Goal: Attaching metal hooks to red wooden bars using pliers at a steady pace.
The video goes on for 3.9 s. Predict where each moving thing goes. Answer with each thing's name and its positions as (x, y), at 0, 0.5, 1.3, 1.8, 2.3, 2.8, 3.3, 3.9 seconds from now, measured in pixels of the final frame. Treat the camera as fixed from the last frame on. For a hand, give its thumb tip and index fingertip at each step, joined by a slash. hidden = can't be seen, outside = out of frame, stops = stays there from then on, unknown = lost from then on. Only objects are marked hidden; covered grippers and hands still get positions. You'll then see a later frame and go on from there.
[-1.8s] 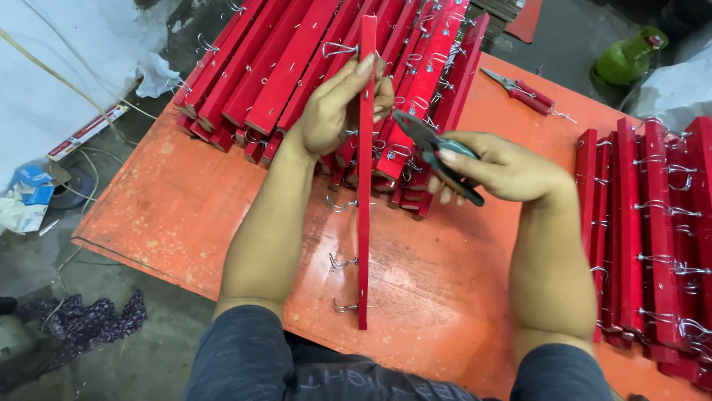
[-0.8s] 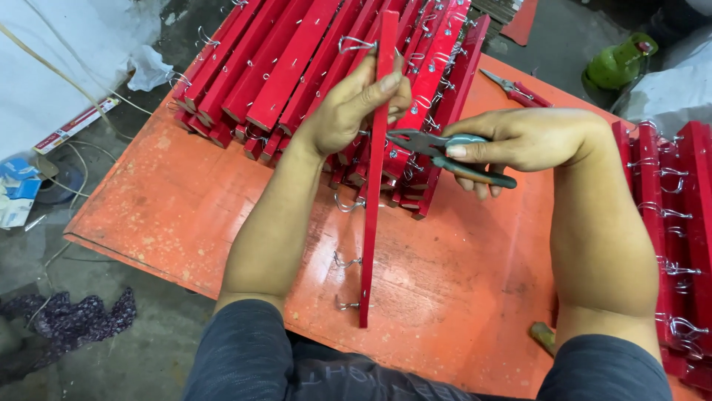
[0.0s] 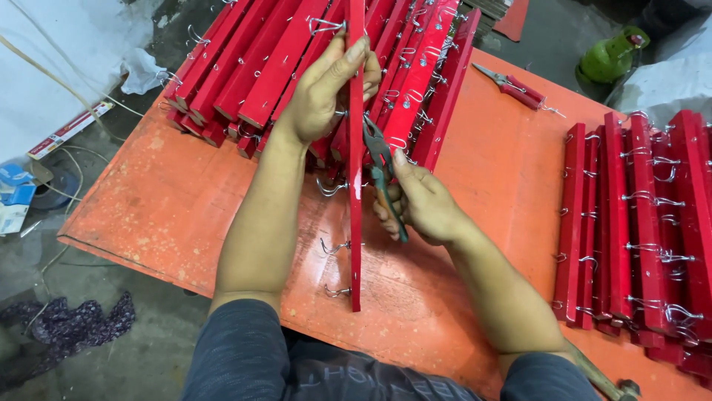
red wooden bar with metal hooks: (356, 150) (355, 141) (428, 103) (418, 106) (391, 111) (387, 116) (380, 114) (386, 116)
teal-handled pliers: (380, 169) (381, 166) (456, 105) (441, 110) (419, 120) (418, 124) (445, 146) (441, 165)
left hand: (361, 47)/(370, 65) (317, 20)/(358, 46) (409, 108)/(409, 99) (334, 52)/(402, 36) (357, 57)/(408, 68) (410, 102)/(413, 77) (404, 106)/(400, 82) (409, 123)/(409, 87)
right hand: (394, 155)/(383, 204) (365, 197)/(370, 184) (422, 127)/(426, 114) (407, 144)/(417, 132) (380, 161)/(401, 144) (377, 169)/(399, 146) (443, 154)/(435, 166) (444, 168)/(432, 178)

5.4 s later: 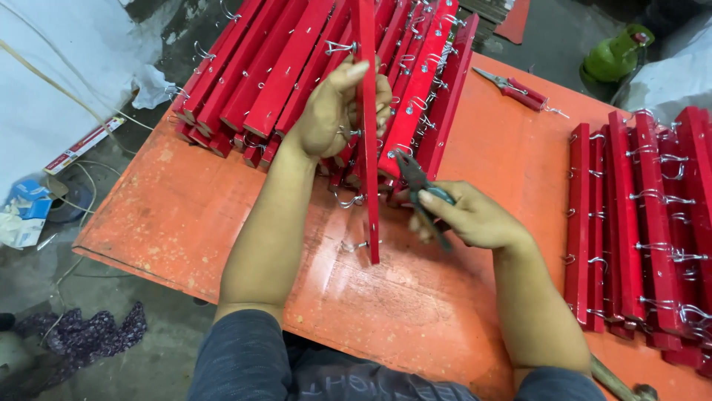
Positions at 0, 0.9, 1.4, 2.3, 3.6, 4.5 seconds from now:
red wooden bar with metal hooks: (368, 125) (414, 117) (460, 74) (477, 102) (393, 113) (382, 120)
teal-handled pliers: (422, 195) (447, 102) (476, 119) (500, 116) (420, 112) (414, 117)
left hand: (368, 65)/(379, 95) (378, 61)/(378, 60) (363, 52)/(359, 55) (419, 134)/(423, 139) (371, 105)/(395, 67) (397, 111)/(403, 73)
right hand: (421, 195)/(399, 201) (443, 114)/(429, 92) (496, 92)/(470, 93) (520, 74)/(497, 92) (382, 151)/(410, 147) (373, 155)/(409, 153)

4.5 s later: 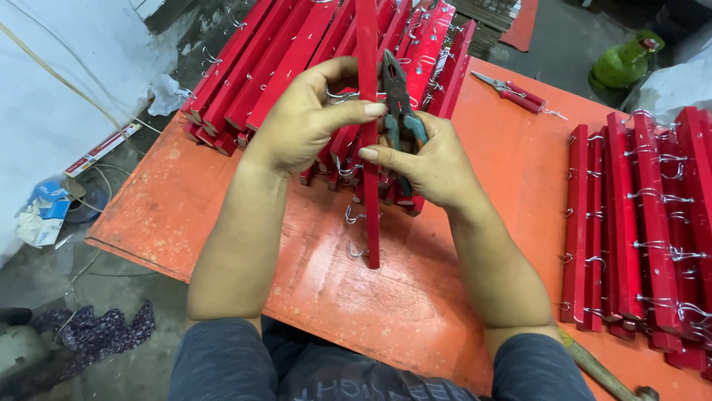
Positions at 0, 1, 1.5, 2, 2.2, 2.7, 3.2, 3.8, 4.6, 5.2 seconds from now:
red wooden bar with metal hooks: (368, 117) (354, 119) (352, 120) (350, 120) (358, 118) (383, 116) (375, 115) (379, 113) (352, 114) (340, 116)
teal-handled pliers: (399, 115) (428, 114) (425, 106) (382, 139) (399, 142) (409, 103) (405, 107) (403, 110) (388, 118) (405, 89)
left hand: (380, 107)/(386, 73) (380, 117)/(371, 81) (376, 115)/(366, 77) (368, 100)/(360, 64) (379, 92)/(373, 62) (387, 58)/(374, 22) outside outside outside (351, 7)/outside
right hand: (362, 151)/(395, 149) (431, 126)/(427, 135) (415, 115)/(443, 134) (380, 121)/(386, 171) (397, 140)/(386, 148) (375, 142)/(390, 116) (370, 151)/(383, 117) (371, 155)/(385, 139) (354, 165)/(364, 129) (398, 121)/(412, 125)

